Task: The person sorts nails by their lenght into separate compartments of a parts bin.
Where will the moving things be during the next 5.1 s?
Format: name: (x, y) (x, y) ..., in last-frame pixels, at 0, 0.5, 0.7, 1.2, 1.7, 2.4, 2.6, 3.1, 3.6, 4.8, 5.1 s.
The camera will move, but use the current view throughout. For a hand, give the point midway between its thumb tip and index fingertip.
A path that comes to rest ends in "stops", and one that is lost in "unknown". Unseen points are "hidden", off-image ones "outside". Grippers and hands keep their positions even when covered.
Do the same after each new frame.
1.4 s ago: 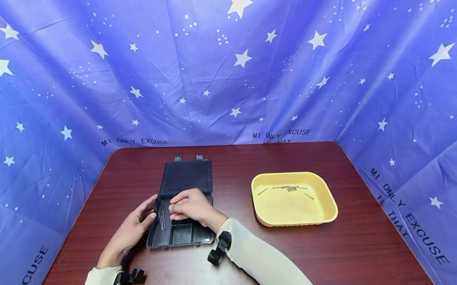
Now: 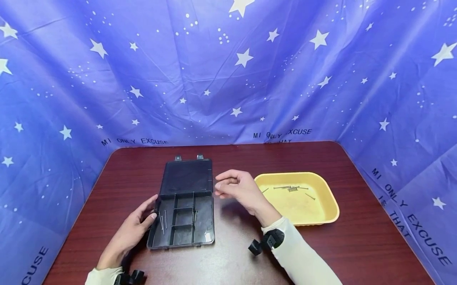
long silver nail: (265, 191) (265, 191) (265, 191) (265, 191) (265, 191) (265, 200) (266, 200) (265, 202) (265, 199) (265, 165) (265, 155)
right hand: (219, 185) (248, 177) (256, 176) (265, 183) (266, 193) (269, 201) (270, 202) (269, 203) (268, 200) (266, 162) (266, 152)

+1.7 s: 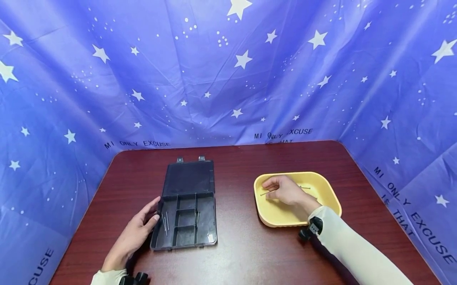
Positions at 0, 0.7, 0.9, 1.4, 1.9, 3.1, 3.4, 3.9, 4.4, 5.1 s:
long silver nail: (264, 194) (266, 200) (267, 201) (267, 202) (266, 199) (265, 165) (265, 155) (264, 151) (255, 154) (208, 178)
right hand: (267, 194) (271, 201) (272, 202) (270, 203) (270, 200) (267, 163) (267, 152) (267, 148) (258, 152) (207, 176)

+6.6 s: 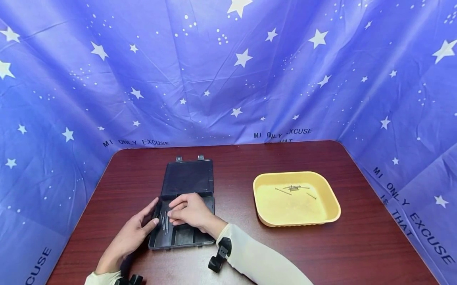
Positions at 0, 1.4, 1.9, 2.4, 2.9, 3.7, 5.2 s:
right hand: (170, 213) (242, 181) (273, 182) (301, 184) (306, 187) (304, 194) (298, 198)

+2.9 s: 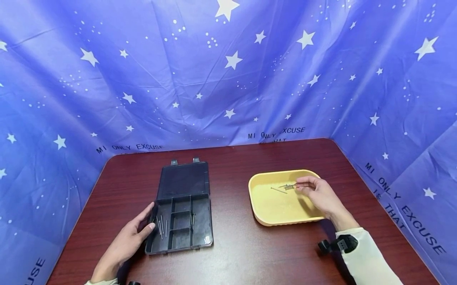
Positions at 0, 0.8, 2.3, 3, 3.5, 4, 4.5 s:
short metal nail: (298, 193) (298, 193) (293, 196) (286, 188) (281, 175) (272, 155) (259, 149)
right hand: (300, 186) (299, 192) (293, 197) (289, 189) (286, 178) (275, 158) (264, 153)

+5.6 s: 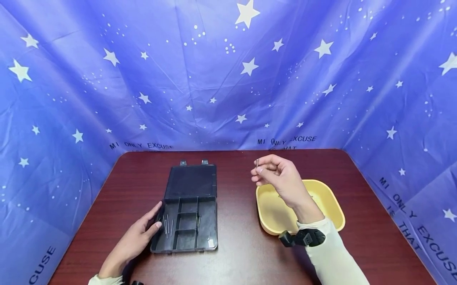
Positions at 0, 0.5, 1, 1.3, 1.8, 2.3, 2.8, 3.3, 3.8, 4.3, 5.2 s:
short metal nail: (257, 165) (241, 175) (214, 206) (211, 216) (200, 219) stops
right hand: (259, 168) (242, 179) (216, 209) (216, 216) (222, 212) (246, 195) (272, 189) (291, 200) (291, 205) stops

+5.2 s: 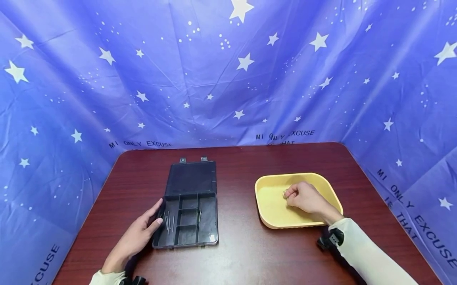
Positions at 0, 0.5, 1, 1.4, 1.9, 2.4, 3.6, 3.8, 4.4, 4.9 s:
long silver nail: (286, 196) (285, 195) (287, 186) (283, 177) (277, 166) (271, 167) (189, 192) (180, 199) (171, 223) (169, 221)
right hand: (291, 202) (288, 196) (292, 186) (284, 176) (279, 165) (274, 165) (189, 191) (182, 198) (173, 211) (184, 202)

